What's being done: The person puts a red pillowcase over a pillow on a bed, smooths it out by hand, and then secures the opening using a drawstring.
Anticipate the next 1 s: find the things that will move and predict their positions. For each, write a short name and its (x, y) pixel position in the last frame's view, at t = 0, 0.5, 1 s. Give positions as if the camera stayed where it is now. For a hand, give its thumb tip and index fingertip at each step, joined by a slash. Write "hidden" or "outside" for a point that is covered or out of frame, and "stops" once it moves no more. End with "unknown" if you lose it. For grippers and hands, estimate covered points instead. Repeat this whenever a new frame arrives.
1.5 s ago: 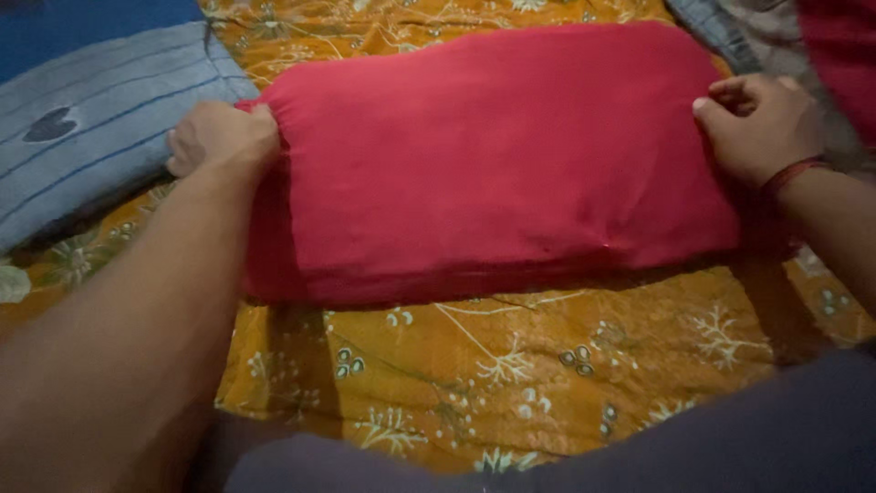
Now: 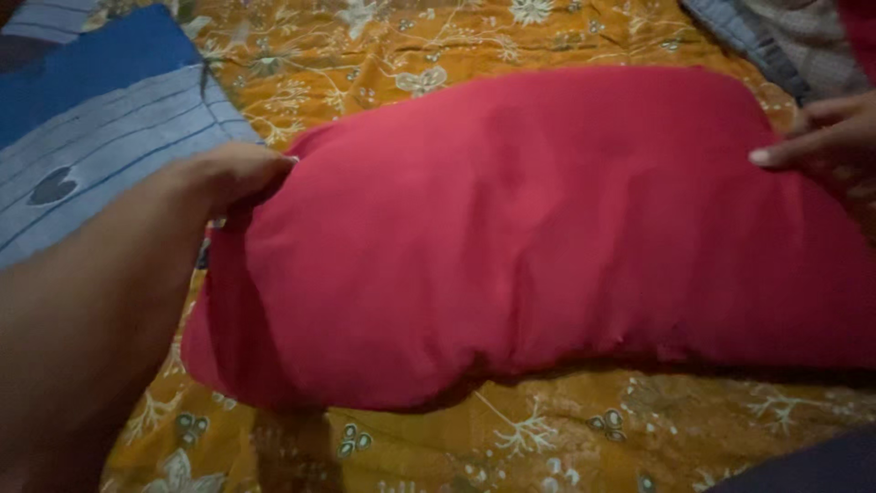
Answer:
left hand: (295, 161)/(288, 187) (307, 126)/(292, 140) (280, 137)/(254, 146)
right hand: (748, 151)/(777, 151) (758, 99)/(772, 99) (749, 92)/(766, 100)

